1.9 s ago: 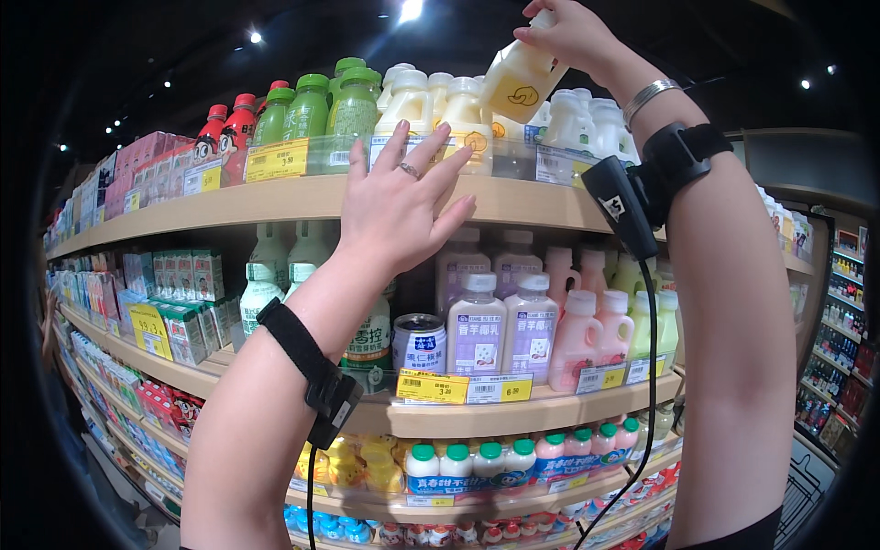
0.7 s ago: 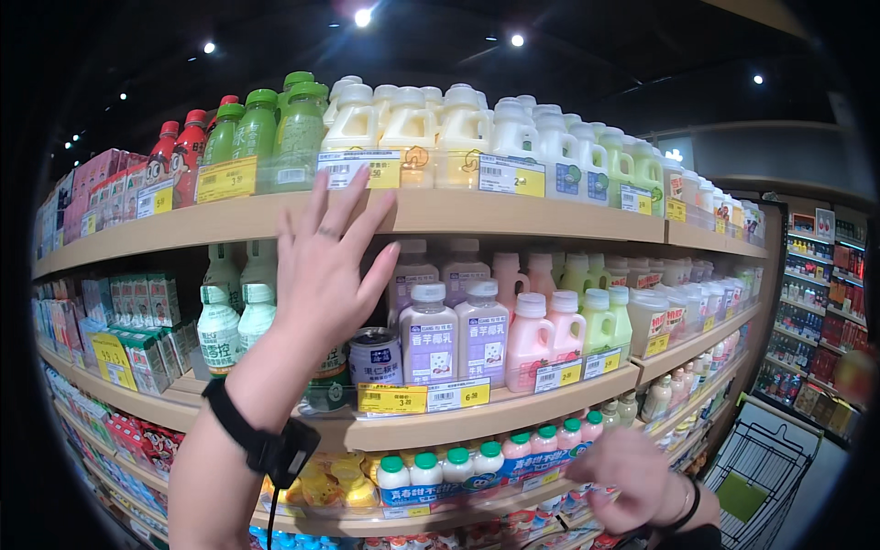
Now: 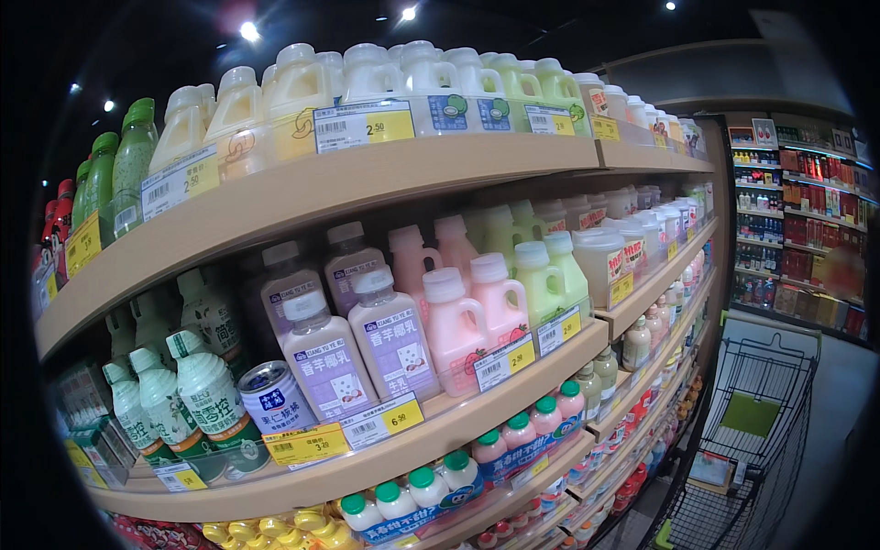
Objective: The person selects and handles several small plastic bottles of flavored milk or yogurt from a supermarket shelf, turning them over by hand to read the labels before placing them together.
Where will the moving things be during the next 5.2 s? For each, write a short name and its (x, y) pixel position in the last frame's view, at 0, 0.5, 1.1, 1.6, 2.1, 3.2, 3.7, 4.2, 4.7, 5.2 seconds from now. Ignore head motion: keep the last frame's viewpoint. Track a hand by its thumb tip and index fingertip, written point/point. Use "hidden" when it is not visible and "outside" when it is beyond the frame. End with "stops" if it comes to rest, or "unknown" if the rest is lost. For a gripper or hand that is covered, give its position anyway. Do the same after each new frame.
white coconut milk bottle: (373, 91) (373, 91) (373, 91) (373, 91) (373, 91) outside outside outside outside outside
white coconut milk bottle: (435, 94) (435, 94) (435, 94) (435, 94) (435, 94) (435, 94) (435, 94) (412, 96) (513, 417) (538, 509)
left hand: outside outside (792, 507)/(772, 492) unknown
right hand: outside outside (667, 508)/(669, 503) (674, 504)/(674, 498) (679, 505)/(677, 501) outside/(444, 3) (377, 510)/(405, 507) (412, 73)/(427, 75) (565, 344)/(537, 357) (538, 480)/(537, 471)

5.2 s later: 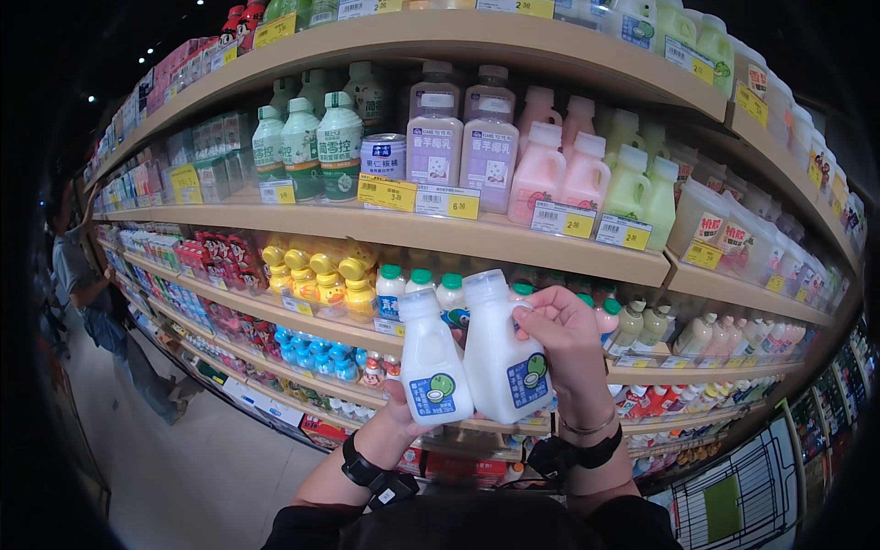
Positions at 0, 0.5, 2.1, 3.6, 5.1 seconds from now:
white coconut milk bottle: (433, 363) (416, 373) (348, 356) hidden (401, 483)
white coconut milk bottle: (503, 351) (472, 361) (390, 327) hidden (446, 470)
white coconut milk bottle: (633, 21) (633, 21) hidden (514, 441) (489, 453)
left hand: (387, 381)/(461, 333) (361, 376)/(448, 341) (304, 383)/(373, 317) unknown
right hand: (517, 312)/(524, 309) (466, 318)/(486, 316) unknown

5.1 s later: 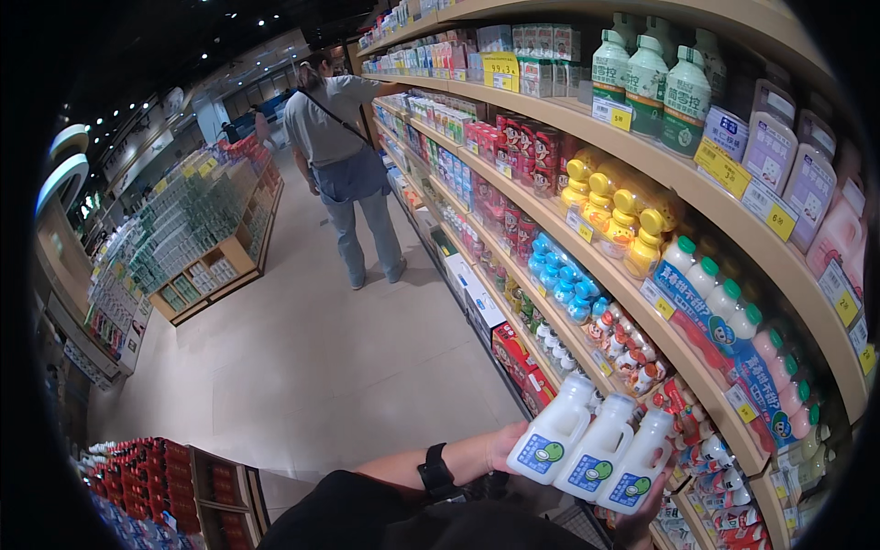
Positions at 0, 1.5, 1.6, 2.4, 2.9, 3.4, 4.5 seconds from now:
white coconut milk bottle: (553, 432) (334, 477) (334, 480) (335, 474) (336, 470) (341, 478) (339, 483)
white coconut milk bottle: (598, 450) (372, 513) (371, 517) (371, 509) (371, 504) (375, 514) (373, 520)
white coconut milk bottle: (639, 463) outside outside outside (388, 546) outside outside
left hand: (519, 420)/(571, 427) (300, 461)/(393, 473) (298, 460)/(391, 475) unknown
right hand: (665, 477)/(664, 443) outside/(422, 534) outside/(419, 537) outside outside/(427, 537) outside outside

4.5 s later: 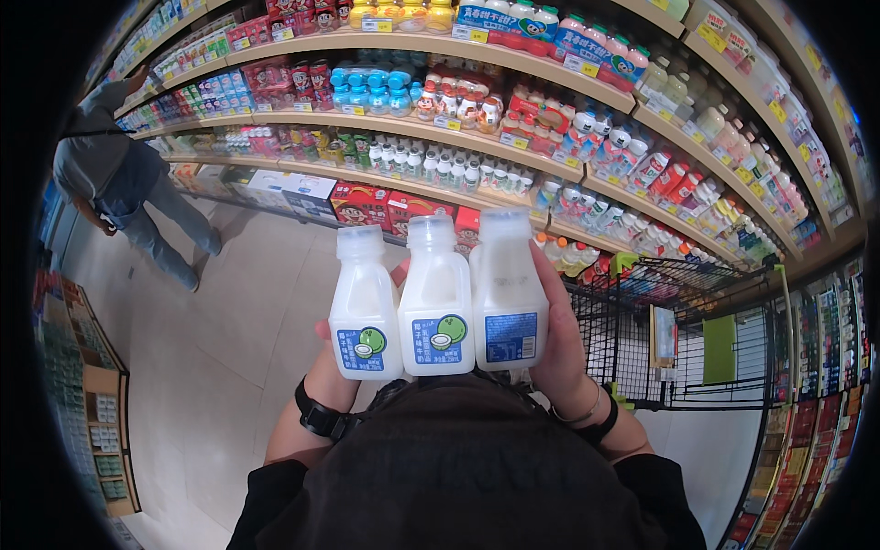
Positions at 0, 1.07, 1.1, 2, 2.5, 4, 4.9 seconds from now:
white coconut milk bottle: (366, 308) (415, 256) (416, 249) (462, 153) hidden hidden hidden
white coconut milk bottle: (436, 300) (479, 253) (480, 246) (513, 156) hidden hidden hidden
white coconut milk bottle: (509, 294) (540, 247) (541, 240) (559, 152) (579, 138) (594, 91) (607, 98)
left hand: (310, 326)/(406, 264) (368, 260)/(454, 226) (370, 249)/(455, 221) (426, 151)/(485, 129) unknown
right hand: (558, 307)/(531, 243) (563, 257)/(550, 215) (560, 250)/(550, 209) (581, 161)/(564, 130) (605, 141)/(583, 118) (630, 94)/(600, 73) (639, 100)/(613, 80)

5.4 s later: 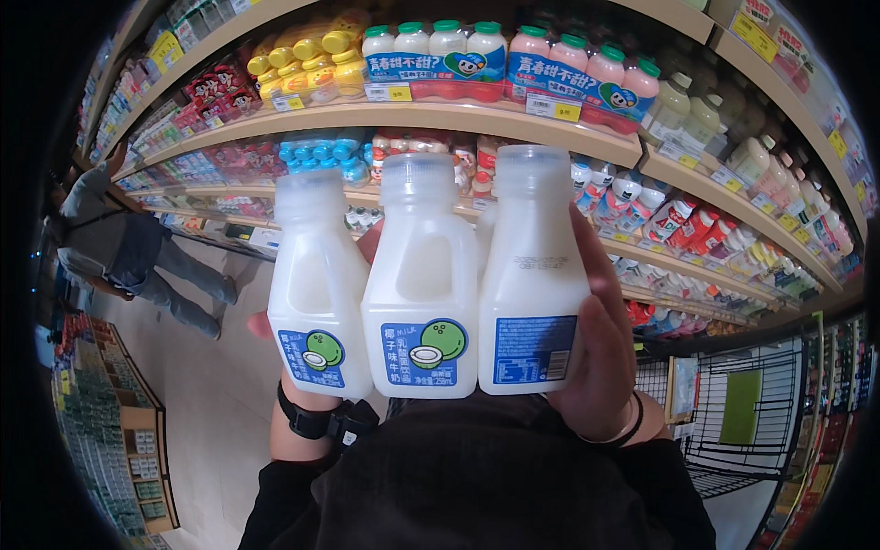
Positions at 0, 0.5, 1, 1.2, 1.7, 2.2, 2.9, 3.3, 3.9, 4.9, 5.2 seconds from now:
white coconut milk bottle: hidden hidden hidden hidden (416, 284) (422, 288) (400, 296) (371, 277) hidden hidden hidden
white coconut milk bottle: (532, 276) (521, 279) (516, 276) (518, 273) (528, 273) (535, 281) (504, 284) (443, 262) (484, 223) hidden hidden
right hand: (594, 290)/(567, 205) (584, 292)/(557, 207) (573, 292)/(551, 205) (574, 289)/(553, 202) (564, 300)/(561, 206) (522, 351)/(568, 220) (499, 347)/(529, 226) (470, 266)/(454, 231) (492, 231)/(489, 192) unknown

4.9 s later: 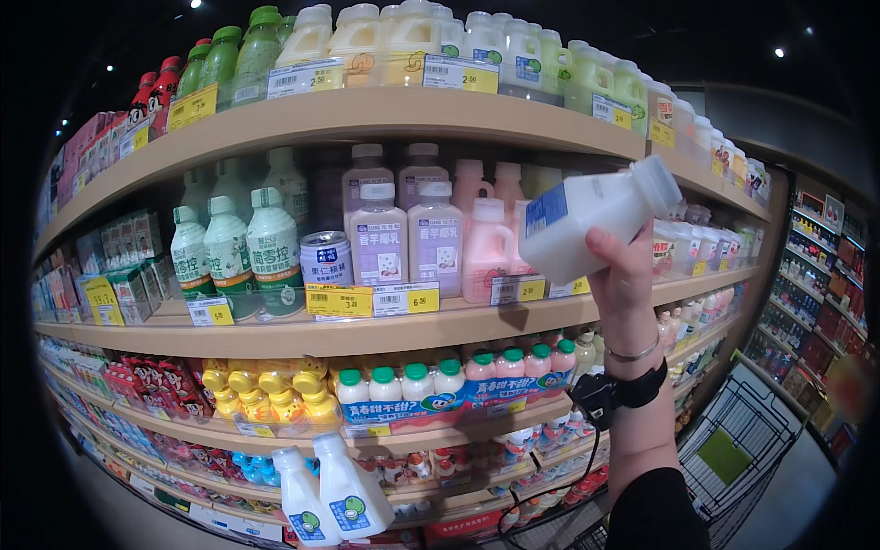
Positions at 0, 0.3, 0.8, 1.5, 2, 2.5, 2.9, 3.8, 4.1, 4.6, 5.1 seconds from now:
white coconut milk bottle: hidden hidden hidden hidden hidden hidden hidden hidden (380, 468) (393, 483) (361, 496)
white coconut milk bottle: hidden hidden hidden hidden hidden hidden hidden hidden (432, 428) (534, 112) (512, 62)
white coconut milk bottle: (594, 219) (554, 10) (573, 39) (576, 378) (557, 429) (580, 350) (543, 2) (478, 48) stops
right hand: (591, 232)/(611, 171) outside (570, 33)/(599, 3) (617, 389)/(584, 341) (600, 426)/(550, 406) (620, 359)/(586, 299) outside (494, 33)/(508, 16) (439, 421)/(444, 396) (582, 82)/(564, 97) (519, 38)/(523, 50)

